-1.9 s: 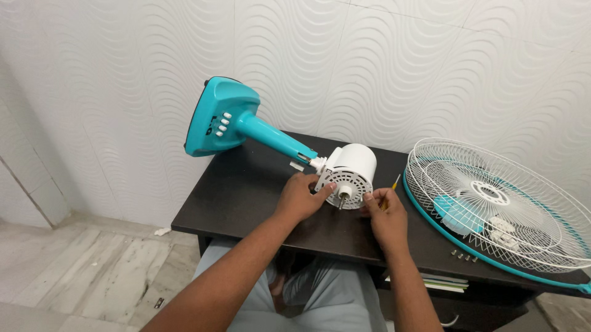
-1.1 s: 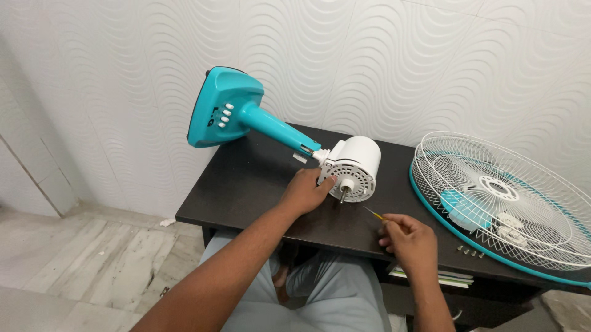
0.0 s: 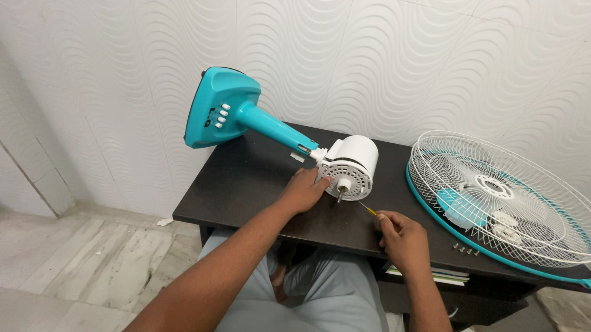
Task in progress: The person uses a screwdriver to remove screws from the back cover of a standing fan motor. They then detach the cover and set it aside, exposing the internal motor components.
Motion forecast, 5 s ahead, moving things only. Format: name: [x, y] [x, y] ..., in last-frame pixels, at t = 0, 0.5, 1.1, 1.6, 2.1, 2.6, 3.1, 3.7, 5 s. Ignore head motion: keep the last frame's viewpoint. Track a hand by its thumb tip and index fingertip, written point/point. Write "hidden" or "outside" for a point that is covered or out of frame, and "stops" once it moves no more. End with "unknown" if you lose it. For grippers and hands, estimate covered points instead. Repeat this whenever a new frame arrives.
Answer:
teal table fan body with white motor housing: [277, 131] [275, 131] [278, 131] [273, 129] [272, 131] [274, 132] [272, 132] [269, 144] [262, 145]
yellow-handled screwdriver: [373, 212] [372, 212] [373, 213] [369, 211] [369, 211] [385, 207] [379, 207] [381, 210] [381, 185]
round white vented motor cover: [346, 182] [345, 181] [345, 181] [340, 180] [339, 180] [343, 183] [344, 185] [354, 190] [366, 175]
left hand: [329, 180]/[324, 178] [329, 178]/[322, 168] [326, 177]/[325, 170] [323, 179]/[323, 172] [324, 181]/[328, 170] [319, 166]/[311, 161] [297, 163]/[313, 136] [316, 181]/[307, 162] [314, 191]/[305, 173]
right hand: [380, 217]/[377, 215] [380, 216]/[376, 215] [380, 215]/[374, 219] [377, 210]/[371, 222] [373, 209]/[371, 216] [378, 205]/[383, 211] [356, 214]/[379, 202] [345, 219]/[392, 190] [346, 200]/[399, 161]

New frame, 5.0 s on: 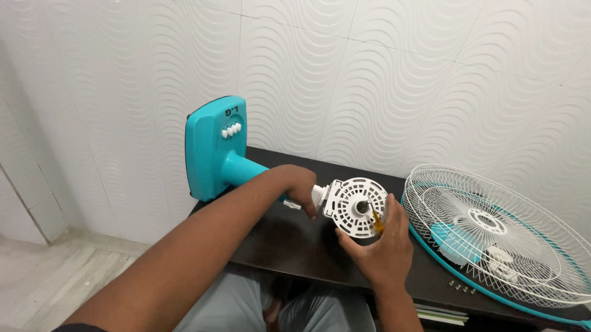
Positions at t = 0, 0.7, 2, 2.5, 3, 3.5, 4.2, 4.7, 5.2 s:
yellow-handled screwdriver: [376, 218] [379, 220] [417, 234] [402, 252] [399, 250] [396, 248] [385, 236] [387, 234] [393, 236]
right hand: [341, 232]/[393, 194] [340, 229]/[395, 191] [395, 221]/[423, 212] [401, 257]/[406, 248] [398, 251]/[401, 245] [398, 247]/[402, 248] [391, 235]/[395, 243] [391, 236]/[397, 241] [396, 238]/[401, 240]

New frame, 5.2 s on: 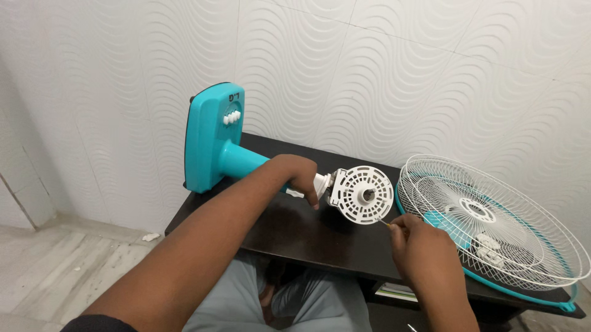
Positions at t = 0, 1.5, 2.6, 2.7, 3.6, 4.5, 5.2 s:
yellow-handled screwdriver: [389, 225] [393, 205] [376, 167] [365, 165] [393, 173] [372, 193] [379, 195]
right hand: [391, 227]/[396, 229] [375, 205]/[376, 208] [366, 174]/[376, 164] [358, 176]/[369, 165] [380, 176]/[386, 182] [343, 229]/[389, 170] [363, 229]/[380, 167]

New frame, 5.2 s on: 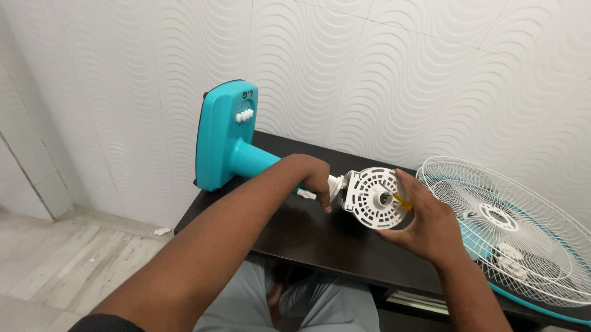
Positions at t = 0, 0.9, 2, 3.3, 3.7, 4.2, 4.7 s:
teal table fan body with white motor housing: [271, 162] [271, 163] [272, 162] [278, 181] [280, 186] [281, 189] [278, 183]
yellow-handled screwdriver: [398, 198] [396, 201] [428, 262] [403, 244] [395, 243] stops
round white vented motor cover: [379, 197] [380, 199] [380, 198] [396, 203] [392, 206] [391, 205] [384, 199]
left hand: [325, 214]/[315, 193] [324, 213]/[316, 192] [324, 213]/[315, 194] [372, 245]/[414, 186] [388, 245]/[405, 199] [396, 235]/[396, 201] [379, 230]/[378, 159]
right hand: [379, 233]/[400, 168] [360, 228]/[409, 177] [408, 251]/[412, 244] [360, 241]/[387, 221] [347, 246]/[381, 224] [346, 245]/[378, 229] [346, 245]/[382, 225]

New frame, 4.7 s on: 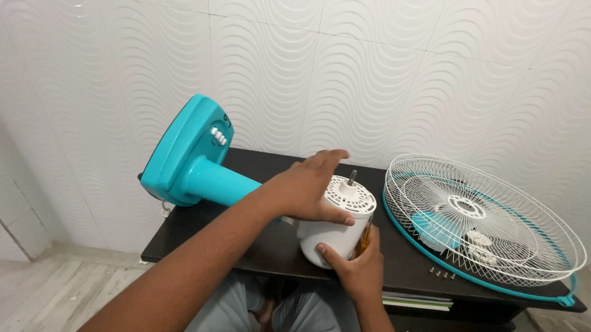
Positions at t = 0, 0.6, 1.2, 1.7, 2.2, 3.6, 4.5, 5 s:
yellow-handled screwdriver: [365, 238] [364, 239] [365, 237] [382, 236] [402, 220] [390, 214] [391, 215] [386, 209]
left hand: [346, 226]/[341, 158] [348, 226]/[333, 159] [353, 220]/[331, 158] [356, 206]/[330, 168] stops
right hand: [320, 244]/[354, 221] [320, 246]/[351, 224] [319, 245]/[352, 224] [388, 234]/[388, 235] [396, 220]/[405, 218] [393, 208]/[398, 221] [397, 209]/[401, 221] [389, 204]/[398, 214]

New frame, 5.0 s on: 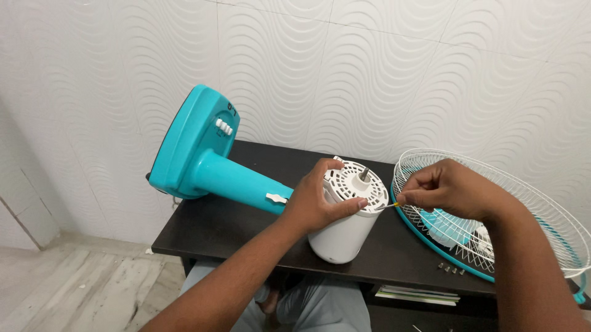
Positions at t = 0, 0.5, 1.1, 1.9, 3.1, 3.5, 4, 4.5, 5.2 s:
yellow-handled screwdriver: [395, 205] [392, 205] [388, 203] [393, 213] [405, 216] [394, 223] [393, 221] [400, 220] [412, 216]
round white vented motor cover: [357, 187] [356, 187] [354, 186] [358, 188] [357, 187] [359, 188] [357, 187] [360, 186] [375, 176]
left hand: [364, 206]/[339, 165] [361, 208]/[338, 165] [361, 210]/[336, 165] [363, 229]/[341, 165] [358, 230]/[355, 175] [358, 228]/[352, 178] [358, 227]/[349, 181] [358, 228]/[334, 160] [363, 242]/[344, 197]
right hand: [399, 199]/[408, 209] [395, 200]/[403, 209] [390, 197]/[397, 206] [396, 206]/[398, 219] [402, 222]/[393, 221] [370, 222]/[393, 196] [366, 219]/[380, 200] [376, 213]/[388, 198] [392, 206]/[405, 195]

